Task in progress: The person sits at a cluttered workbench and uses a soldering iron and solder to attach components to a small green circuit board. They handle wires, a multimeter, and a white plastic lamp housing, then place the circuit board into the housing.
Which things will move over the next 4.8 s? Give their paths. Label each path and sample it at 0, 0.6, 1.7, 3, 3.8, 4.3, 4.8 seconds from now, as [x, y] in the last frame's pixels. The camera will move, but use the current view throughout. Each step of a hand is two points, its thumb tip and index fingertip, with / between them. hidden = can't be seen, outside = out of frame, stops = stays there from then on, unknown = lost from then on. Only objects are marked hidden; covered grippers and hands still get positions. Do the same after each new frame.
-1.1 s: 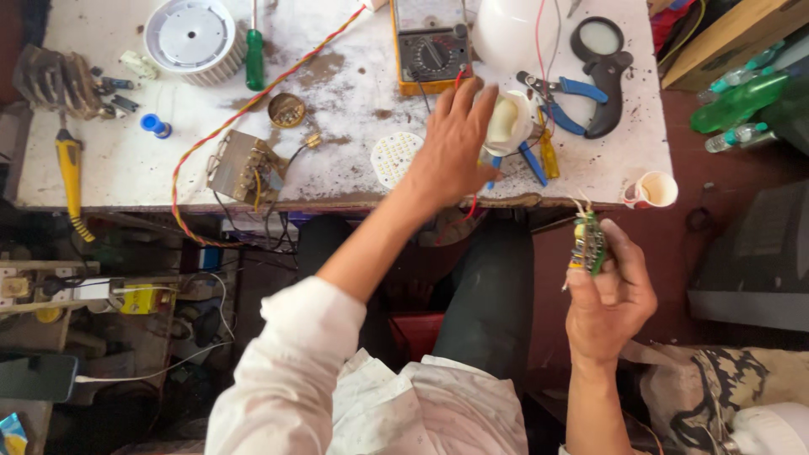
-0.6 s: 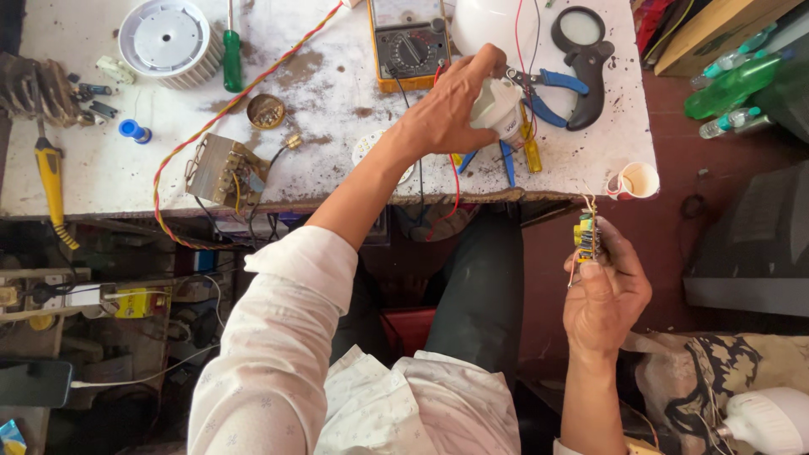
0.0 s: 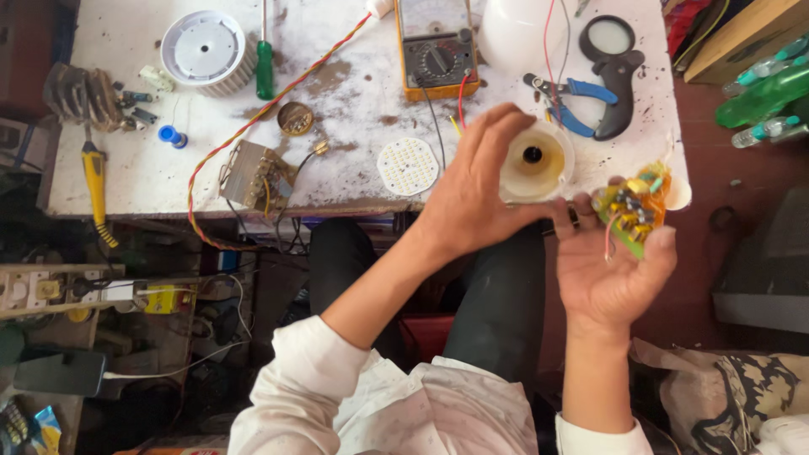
white plastic lamp housing: [533, 161] [475, 220] [405, 209] [375, 240] [389, 251] [383, 252] [385, 257]
green circuit board with components: [632, 212] [567, 195] hidden [483, 220] [473, 228] [465, 220] [465, 216]
left hand: [554, 212]/[534, 112] [496, 260]/[454, 171] [404, 206]/[401, 180] [410, 239]/[406, 226] [398, 232]/[398, 223] [393, 224]/[394, 217] [386, 224]/[390, 222]
right hand: [671, 236]/[621, 188] [614, 217]/[567, 173] [401, 258]/[433, 203] [456, 251]/[478, 201] [467, 254]/[485, 203] [461, 249]/[483, 199] [461, 241]/[477, 187]

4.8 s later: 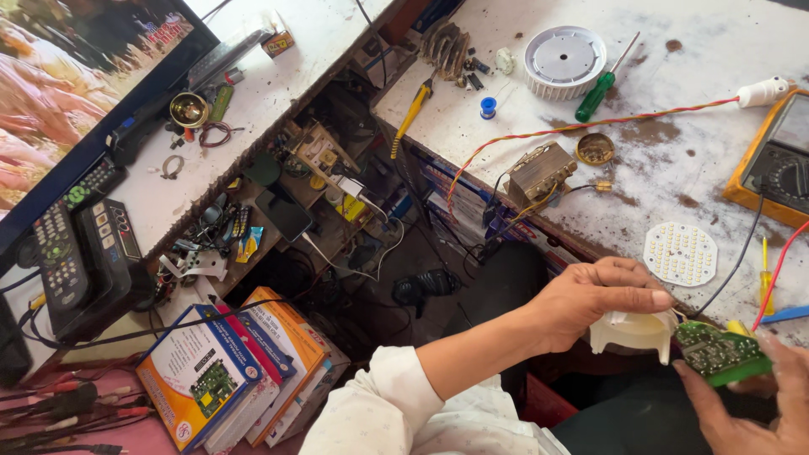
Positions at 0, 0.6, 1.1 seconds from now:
white plastic lamp housing: [633, 329] [611, 287] [620, 291]
green circuit board with components: [719, 353] [753, 299] [740, 282]
left hand: [657, 304]/[655, 304] [587, 238]/[630, 257] [603, 261]/[632, 258]
right hand: [680, 367]/[760, 339] [717, 312]/[785, 305] [675, 325]/[688, 312]

